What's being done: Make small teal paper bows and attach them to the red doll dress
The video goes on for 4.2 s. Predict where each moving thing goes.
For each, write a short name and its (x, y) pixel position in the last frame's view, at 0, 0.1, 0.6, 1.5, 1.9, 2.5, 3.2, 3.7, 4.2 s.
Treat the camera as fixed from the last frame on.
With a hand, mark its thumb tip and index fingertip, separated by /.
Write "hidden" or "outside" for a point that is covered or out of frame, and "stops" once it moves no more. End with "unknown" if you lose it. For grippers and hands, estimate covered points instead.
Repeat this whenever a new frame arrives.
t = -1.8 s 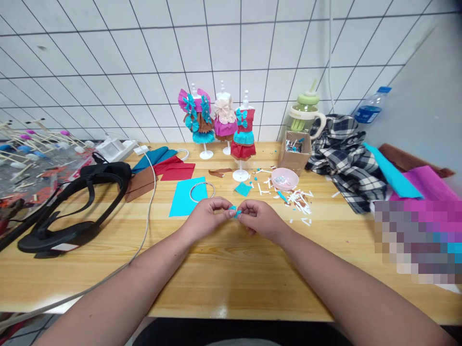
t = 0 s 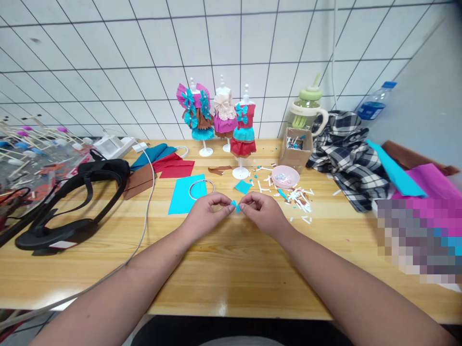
small teal paper bow: (236, 206) (236, 206) (235, 213) (239, 208) (238, 209) (237, 207) (237, 216) stops
thin white tape roll: (201, 189) (201, 189) (201, 189) (201, 189) (201, 189) (201, 189) (203, 190) (217, 182) (232, 194)
left hand: (236, 206)/(233, 207) (238, 208)/(234, 206) (236, 216)/(236, 216) (238, 210)/(237, 212) (238, 210)/(236, 211) (237, 208)/(235, 209) (202, 202)/(208, 198) (217, 195)/(219, 194) (237, 213)/(243, 209)
right hand: (240, 207)/(240, 208) (240, 206)/(240, 208) (240, 211)/(240, 212) (239, 205)/(242, 206) (238, 205)/(242, 207) (237, 204)/(240, 206) (244, 211)/(241, 207) (244, 203)/(242, 189) (241, 204)/(240, 197)

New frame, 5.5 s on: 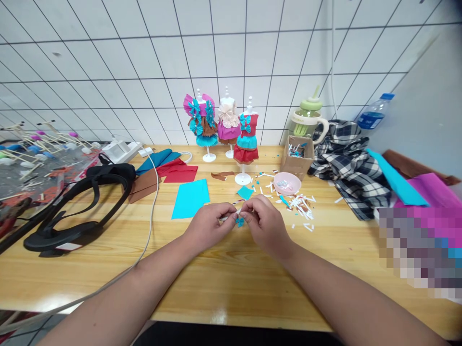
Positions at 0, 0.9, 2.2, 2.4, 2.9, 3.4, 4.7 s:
thin white tape roll: (232, 210) (203, 186) (194, 197) stops
black thread snips: (244, 215) (249, 214) (257, 212) (255, 218) (253, 218) (255, 216) hidden
left hand: (235, 215)/(236, 220) (207, 188)/(209, 192) (238, 210)/(241, 212) (238, 212)/(243, 214) (239, 216)/(242, 218) (240, 215)/(243, 217) (232, 211)/(236, 214)
right hand: (244, 211)/(243, 213) (249, 208)/(248, 211) (248, 207)/(245, 204) (244, 212)/(241, 212) (244, 214)/(242, 215) (245, 213)/(242, 214) (241, 214)/(233, 209)

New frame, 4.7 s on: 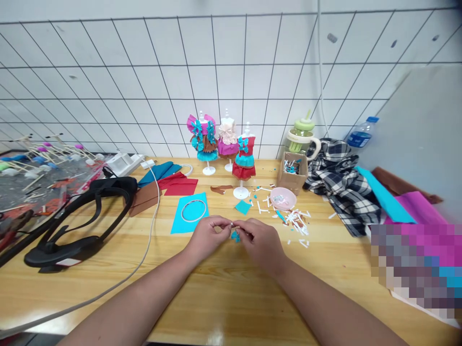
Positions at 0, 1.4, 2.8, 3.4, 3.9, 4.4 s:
right hand: (240, 230)/(232, 225) (258, 212)/(257, 212) (239, 228)/(237, 226) (243, 228)/(239, 222) (244, 236)/(239, 207) (245, 236)/(237, 208)

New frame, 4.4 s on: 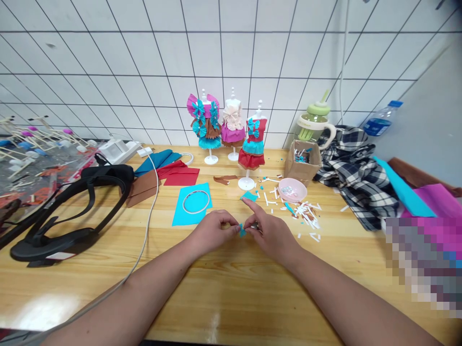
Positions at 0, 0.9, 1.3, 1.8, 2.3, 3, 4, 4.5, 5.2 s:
small teal paper bow: (242, 230) (240, 222) (241, 222) (241, 222) (242, 224) (243, 219) (243, 228) (243, 221) (252, 208)
left hand: (241, 227)/(239, 231) (239, 220)/(236, 228) (240, 220)/(237, 228) (242, 223)/(238, 226) (241, 225)/(238, 229) (243, 220)/(239, 225) (243, 229)/(241, 233) (241, 223)/(240, 225) (248, 177)/(244, 176)
right hand: (251, 229)/(244, 199) (249, 227)/(242, 225) (249, 226)/(242, 224) (249, 226)/(241, 226) (247, 226)/(244, 217) (256, 223)/(247, 209) (247, 226)/(246, 227) (246, 220)/(248, 220) (255, 206)/(255, 207)

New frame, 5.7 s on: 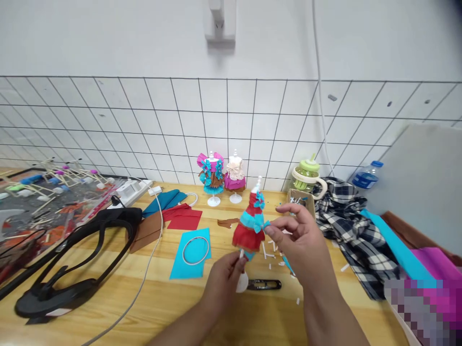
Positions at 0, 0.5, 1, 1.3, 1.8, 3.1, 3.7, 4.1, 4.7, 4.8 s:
small teal paper bow: (261, 225) (258, 222) (263, 223) (265, 225) (265, 223) (232, 190) (236, 202) (236, 206) stops
mini mannequin in red dress: (250, 225) (252, 235) (255, 238) (257, 239) (258, 238) (236, 200) (240, 211) stops
left hand: (245, 255)/(247, 263) (246, 269)/(246, 281) (247, 271)/(250, 279) (247, 273)/(246, 285) (247, 274)/(244, 288) (237, 229)/(238, 236) (239, 230)/(240, 236) (225, 253)/(228, 246) (238, 281)/(241, 267) (240, 285)/(241, 272)
right hand: (267, 225)/(277, 213) (261, 225)/(274, 215) (267, 229)/(279, 216) (270, 229)/(284, 217) (264, 225)/(280, 194) (270, 257)/(264, 252) (268, 260)/(259, 255) (263, 269)/(251, 258) (242, 297)/(231, 289) (238, 302)/(227, 294)

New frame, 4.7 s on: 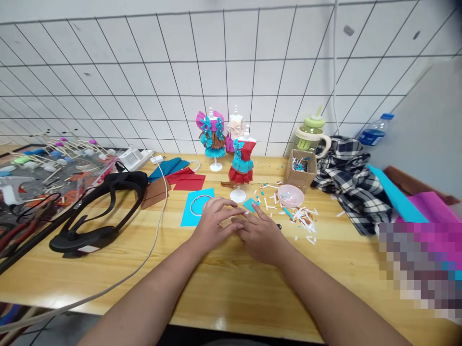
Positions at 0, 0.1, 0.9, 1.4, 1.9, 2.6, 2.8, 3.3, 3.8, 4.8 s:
thin white tape roll: (201, 205) (201, 205) (201, 205) (201, 205) (201, 205) (204, 201) (203, 203) (199, 191) (218, 197) (230, 209)
black thread snips: (278, 227) (278, 227) (278, 227) (278, 227) (278, 227) (278, 227) (278, 227) (278, 227) (269, 223) (256, 218)
small teal paper square: (250, 205) (250, 205) (250, 205) (250, 205) (250, 205) (250, 205) (250, 205) (251, 220) (245, 228) (239, 222)
left hand: (240, 223)/(242, 213) (242, 226)/(243, 217) (232, 214)/(232, 219) (240, 224)/(244, 225) (213, 208)/(216, 206) (203, 208)/(202, 209) (202, 211)/(203, 212) (202, 201)/(203, 201) (218, 204)/(217, 205) (235, 217)/(236, 211)
right hand: (244, 236)/(234, 231) (241, 240)/(231, 235) (240, 228)/(236, 218) (247, 221)/(246, 224) (250, 223)/(245, 223) (263, 221)/(256, 220) (271, 213)/(260, 207) (254, 217)/(250, 218) (249, 226)/(247, 227) (260, 221)/(262, 219)

